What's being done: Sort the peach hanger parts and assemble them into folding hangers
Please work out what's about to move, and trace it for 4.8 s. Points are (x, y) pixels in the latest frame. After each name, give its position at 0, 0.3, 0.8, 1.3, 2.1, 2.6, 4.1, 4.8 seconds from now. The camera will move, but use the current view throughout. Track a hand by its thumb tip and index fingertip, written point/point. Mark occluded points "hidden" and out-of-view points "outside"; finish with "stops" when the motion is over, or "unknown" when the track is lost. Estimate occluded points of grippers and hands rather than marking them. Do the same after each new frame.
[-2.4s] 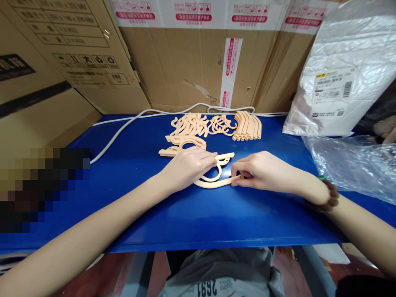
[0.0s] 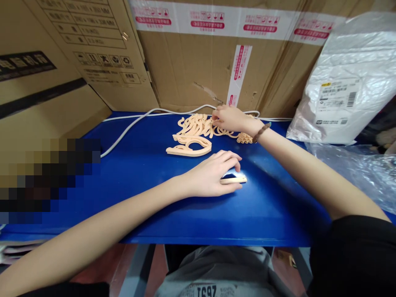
peach folding hanger: (230, 176) (231, 176) (231, 172) (233, 167) stops
small peach hanger clip: hidden (234, 117) (255, 158) (250, 167) hidden hidden hidden hidden
left hand: (241, 187)/(240, 174) (237, 188)/(237, 177) (237, 181)/(235, 178) (239, 173)/(236, 171) stops
right hand: (215, 122)/(214, 121) (231, 97)/(232, 105) (250, 159)/(244, 161) (248, 168)/(248, 175) (247, 172)/(246, 169) (245, 170)/(244, 175) (246, 171)/(243, 165) (247, 174)/(240, 164)

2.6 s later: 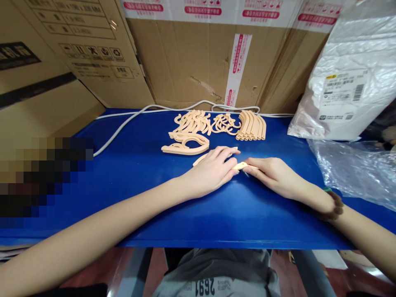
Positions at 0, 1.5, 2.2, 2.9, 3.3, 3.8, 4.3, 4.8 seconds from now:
peach folding hanger: (231, 165) (232, 165) (231, 167) (233, 169) (233, 169) (233, 175) (229, 176) (231, 178)
left hand: (238, 171)/(235, 169) (238, 172)/(234, 170) (238, 174)/(236, 170) (239, 177)/(236, 175) (240, 177)/(236, 176) (238, 174)/(232, 172) (232, 169)/(238, 159) (233, 167)/(236, 158)
right hand: (244, 169)/(244, 174) (246, 170)/(242, 163) (246, 173)/(239, 162) (242, 175)/(244, 174) (242, 176)/(245, 177) (247, 189)/(262, 187) (240, 190)/(248, 192) (237, 207)/(244, 193)

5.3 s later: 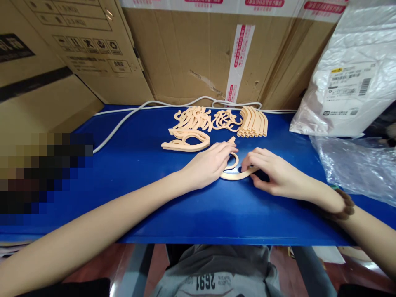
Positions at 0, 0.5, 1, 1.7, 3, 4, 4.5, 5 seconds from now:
peach folding hanger: (232, 165) (232, 165) (232, 165) (236, 168) (238, 157) (188, 135) stops
left hand: (227, 158)/(238, 153) (222, 158)/(239, 152) (221, 159)/(240, 152) (238, 182)/(242, 147) (234, 171)/(244, 143) (185, 146)/(189, 122) stops
right hand: (255, 176)/(247, 176) (256, 165)/(248, 167) (253, 164)/(252, 163) (241, 186)/(238, 167) (254, 155)/(259, 163) (231, 167)/(225, 157) stops

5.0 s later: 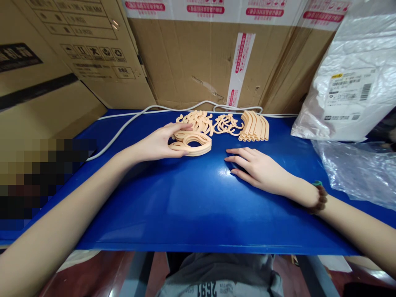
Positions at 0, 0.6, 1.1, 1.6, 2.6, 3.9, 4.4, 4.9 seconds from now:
curved peach hanger arm: hidden hidden hidden hidden hidden (275, 127) (282, 122) (274, 130)
curved peach hanger arm: hidden hidden hidden hidden hidden (268, 127) (283, 130) (275, 134)
left hand: (188, 153)/(192, 127) (188, 152)/(192, 127) (188, 153)/(192, 127) (189, 153)/(193, 127) (228, 172)/(230, 157) stops
right hand: (232, 172)/(226, 161) (233, 172)/(226, 162) (233, 172)/(226, 162) (233, 171)/(225, 162) (243, 159)/(239, 156) (270, 133)/(281, 131) (280, 131)/(285, 125) (275, 137)/(280, 133)

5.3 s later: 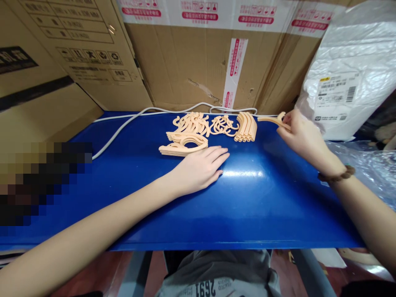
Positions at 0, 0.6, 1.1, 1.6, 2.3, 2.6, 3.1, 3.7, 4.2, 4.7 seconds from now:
curved peach hanger arm: (280, 118) (232, 152) (233, 162) (232, 162) (233, 160) (233, 160) (233, 163) (238, 165) (238, 165) (242, 168)
curved peach hanger arm: (274, 121) (235, 163) (235, 166) (232, 167) (234, 165) (235, 165) (235, 168) (237, 170) (237, 170) (242, 171)
peach hanger hook: hidden hidden hidden hidden hidden hidden hidden hidden (227, 116) (237, 132)
left hand: (223, 169)/(229, 155) (225, 170)/(222, 164) (222, 167)/(221, 166) (223, 167)/(223, 167) (222, 167)/(229, 165) (223, 169)/(225, 167) (223, 167)/(223, 167) (224, 169)/(224, 165) (226, 171)/(220, 166) (230, 170)/(224, 169)
right hand: (279, 128)/(280, 122) (248, 168)/(241, 164) (246, 166)/(239, 166) (241, 169)/(239, 165) (242, 167)/(243, 167) (242, 168)/(240, 165) (241, 171)/(239, 165) (229, 115)/(230, 119) (230, 112)/(227, 115) (229, 141)/(231, 142)

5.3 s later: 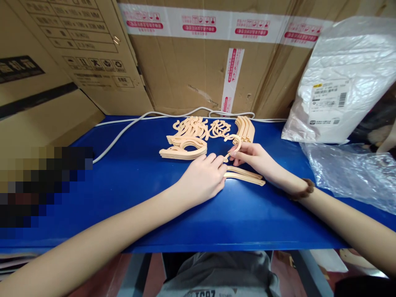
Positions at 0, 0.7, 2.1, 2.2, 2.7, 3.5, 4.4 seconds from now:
curved peach hanger arm: (239, 170) (232, 160) (214, 165) (215, 165) (213, 167) (212, 166) (209, 167)
left hand: (225, 175)/(220, 172) (220, 143)/(221, 145) (224, 164)/(217, 166) (224, 164)/(218, 166) (229, 170)/(223, 169) (228, 172)/(219, 170) (225, 169)/(224, 166)
right hand: (229, 154)/(230, 155) (232, 151)/(231, 154) (236, 152)/(234, 133) (236, 152)/(233, 133) (237, 158)/(231, 138) (238, 156)/(234, 133) (235, 160)/(231, 132)

